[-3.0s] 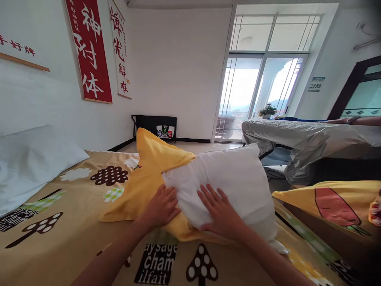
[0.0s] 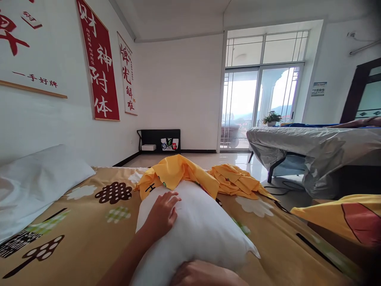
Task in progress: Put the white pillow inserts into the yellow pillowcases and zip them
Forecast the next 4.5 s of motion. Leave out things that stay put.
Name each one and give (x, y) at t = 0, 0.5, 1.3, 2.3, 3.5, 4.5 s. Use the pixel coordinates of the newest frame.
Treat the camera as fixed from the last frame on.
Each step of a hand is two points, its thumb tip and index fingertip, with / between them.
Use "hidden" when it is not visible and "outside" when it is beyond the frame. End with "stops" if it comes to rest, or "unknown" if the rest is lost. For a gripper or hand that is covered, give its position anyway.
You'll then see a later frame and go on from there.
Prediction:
white pillow insert: (193, 230) (189, 229) (186, 246) stops
yellow pillowcase: (177, 172) (177, 172) (181, 173) (194, 185) (193, 222) (193, 214)
left hand: (173, 209)/(182, 204) (173, 200)/(179, 195) (160, 191)/(159, 188) (136, 178)/(138, 182) outside outside

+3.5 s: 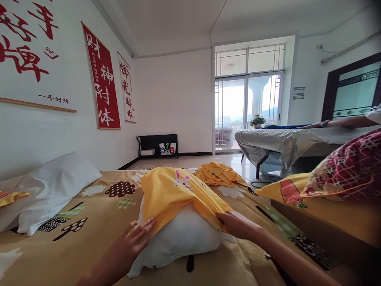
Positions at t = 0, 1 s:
left hand: (132, 242)/(156, 233) (148, 237)/(166, 228)

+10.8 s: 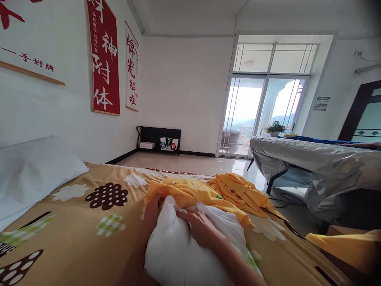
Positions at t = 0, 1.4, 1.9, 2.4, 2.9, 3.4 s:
white pillow insert: (190, 248) (215, 253) (226, 243) (232, 247) (240, 253) (244, 241)
yellow pillowcase: (190, 195) (188, 198) (184, 196) (189, 192) (187, 193) (181, 195)
left hand: (166, 200)/(166, 198) (182, 214)/(185, 215) (183, 216)/(185, 222) (180, 223)/(186, 207) (182, 214)/(188, 214) (183, 216)/(186, 226)
right hand: (192, 224)/(174, 213) (211, 263)/(207, 234) (174, 265)/(177, 225) (206, 251)/(209, 216) (196, 267)/(186, 254) (194, 245)/(189, 228)

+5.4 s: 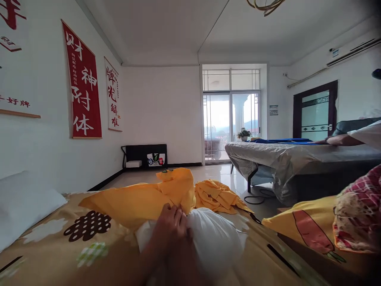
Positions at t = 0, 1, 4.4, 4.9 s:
white pillow insert: (205, 238) (206, 239) outside outside
yellow pillowcase: (152, 199) (157, 198) (179, 221) (177, 221)
left hand: (186, 220)/(184, 218) (171, 208)/(173, 205) (160, 232)/(153, 248) (175, 234)/(161, 196)
right hand: (164, 238)/(162, 229) (188, 238)/(184, 221) outside/(197, 254) (191, 209)/(205, 225)

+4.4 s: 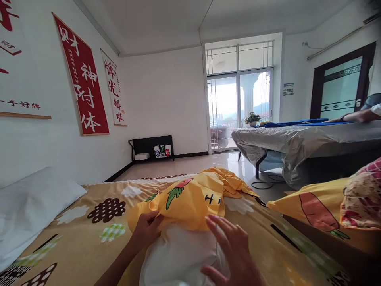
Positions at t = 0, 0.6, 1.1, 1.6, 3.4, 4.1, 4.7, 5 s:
white pillow insert: (182, 254) (182, 254) (177, 251) (179, 245) (180, 249) (174, 243) (159, 239) (162, 244)
yellow pillowcase: (182, 203) (177, 203) (178, 202) (182, 198) (180, 202) (172, 195) (154, 192) (161, 199)
left hand: (164, 213)/(159, 226) (177, 214)/(163, 183) (151, 185)/(148, 197) (167, 209)/(175, 203) (168, 226)/(172, 227) (161, 215)/(163, 219) (142, 220)/(148, 220) (143, 221)/(151, 221)
right hand: (198, 264)/(197, 230) (189, 192)/(203, 205) outside/(176, 281) (185, 272)/(176, 265) (178, 219)/(173, 218) (180, 264)/(179, 232) (164, 214)/(163, 213) (166, 265)/(157, 256)

